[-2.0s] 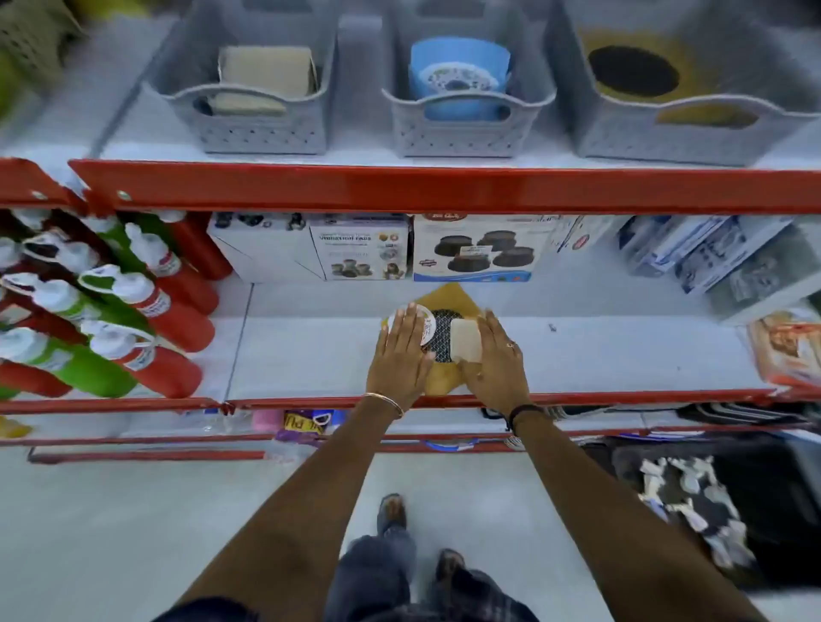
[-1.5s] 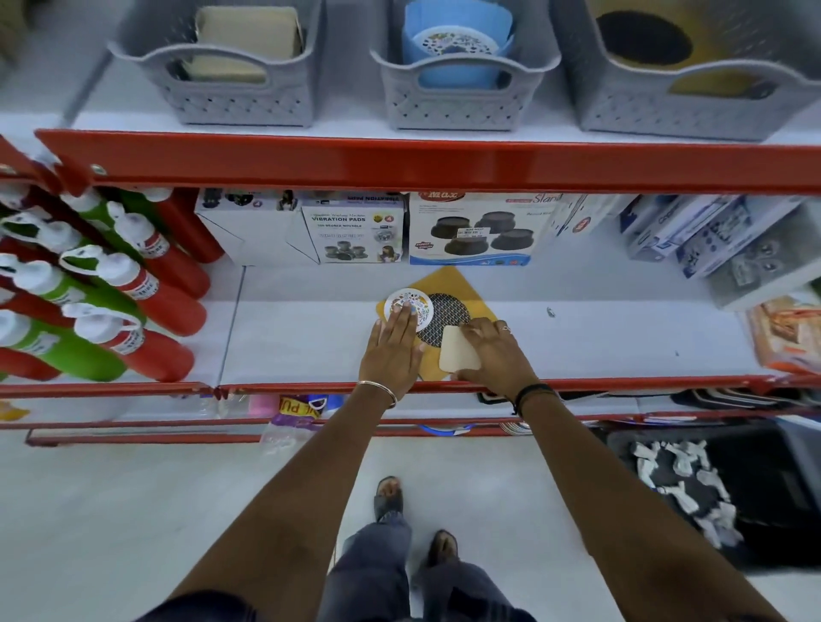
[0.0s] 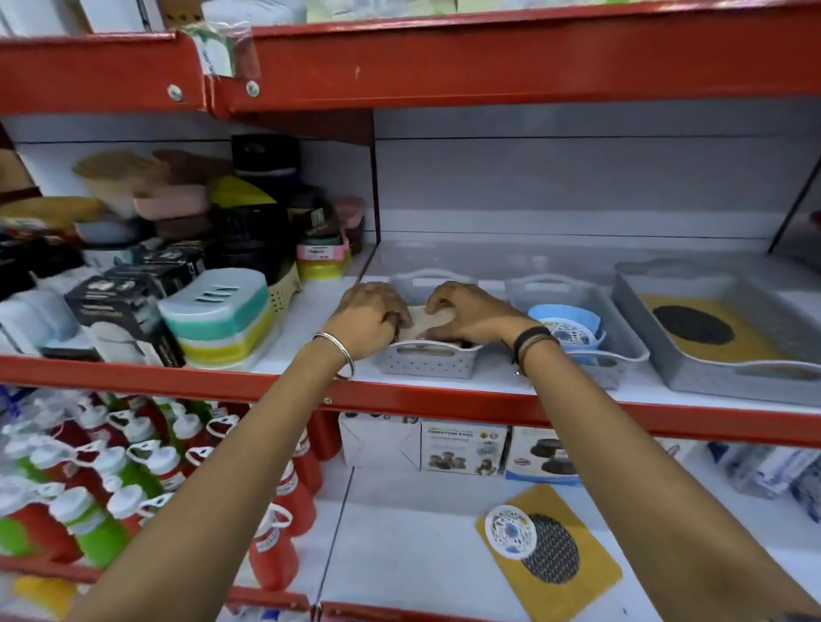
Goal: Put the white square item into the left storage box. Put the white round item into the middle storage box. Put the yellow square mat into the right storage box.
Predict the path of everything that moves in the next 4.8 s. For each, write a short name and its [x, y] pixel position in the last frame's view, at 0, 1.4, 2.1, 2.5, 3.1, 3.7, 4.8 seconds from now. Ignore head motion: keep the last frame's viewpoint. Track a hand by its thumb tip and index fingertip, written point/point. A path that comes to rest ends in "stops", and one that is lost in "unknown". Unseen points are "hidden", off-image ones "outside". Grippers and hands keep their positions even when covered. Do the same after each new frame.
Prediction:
white round perforated strainer: [511, 531] [508, 530] [593, 542] [645, 391] [562, 331] stops
left hand: [393, 315]/[406, 325] [483, 545]/[468, 506] [541, 545]/[517, 483] [589, 381]/[570, 316] [534, 329]/[553, 333] [611, 380]/[622, 365] [519, 581]/[504, 557]
right hand: [422, 335]/[426, 313] [492, 548]/[515, 508] [589, 586]/[579, 516] [648, 446]/[633, 375] [563, 328]/[575, 338] [662, 382]/[653, 370] [610, 579]/[613, 582]

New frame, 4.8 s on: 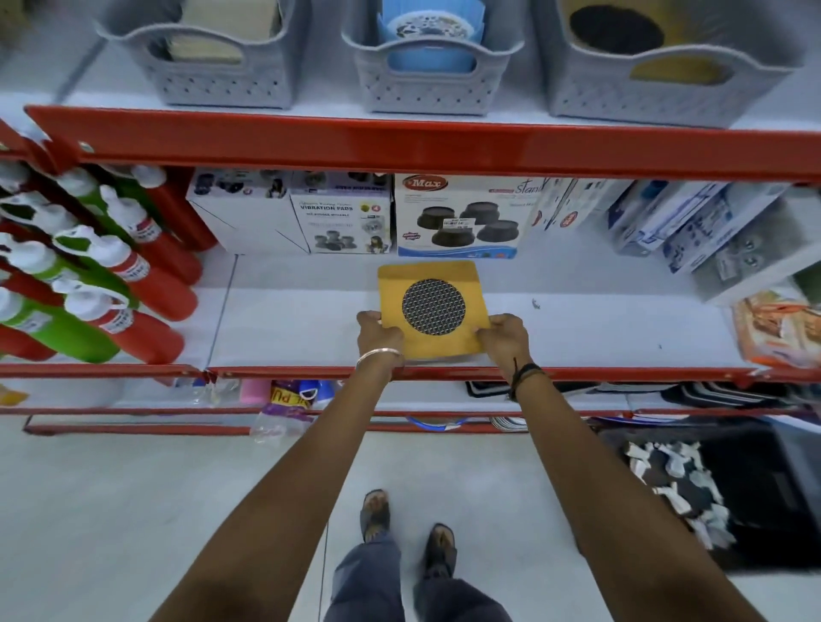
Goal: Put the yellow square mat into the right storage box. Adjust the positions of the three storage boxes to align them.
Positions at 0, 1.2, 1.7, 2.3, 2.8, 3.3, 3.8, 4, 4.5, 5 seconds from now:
cream-white square item: [228, 18] [228, 18] [228, 18] [228, 18] [228, 18] [228, 18] [228, 18] [219, 7] outside outside
white round perforated strainer: [431, 27] [431, 27] [431, 27] [431, 27] [429, 37] [428, 57] stops
yellow square mat with black mesh: [434, 308] outside [648, 22] [637, 10] [618, 10] stops
small gray basket with cream squares: [214, 39] [214, 39] [214, 39] [214, 39] [214, 39] [214, 39] [214, 39] [214, 39] [214, 39] [207, 8]
small gray basket with blue strainers: [431, 45] [431, 45] [431, 45] [431, 45] [431, 45] [431, 22] outside outside stops
left hand: [391, 335]/[381, 319] outside [604, 47]/[584, 36] [609, 47]/[608, 36] [432, 53]/outside outside outside [234, 22]/outside [203, 44]/outside outside
right hand: [475, 328]/[477, 329] outside [681, 40]/[682, 49] [661, 55]/[647, 45] [475, 33]/outside outside outside outside [245, 18]/outside outside

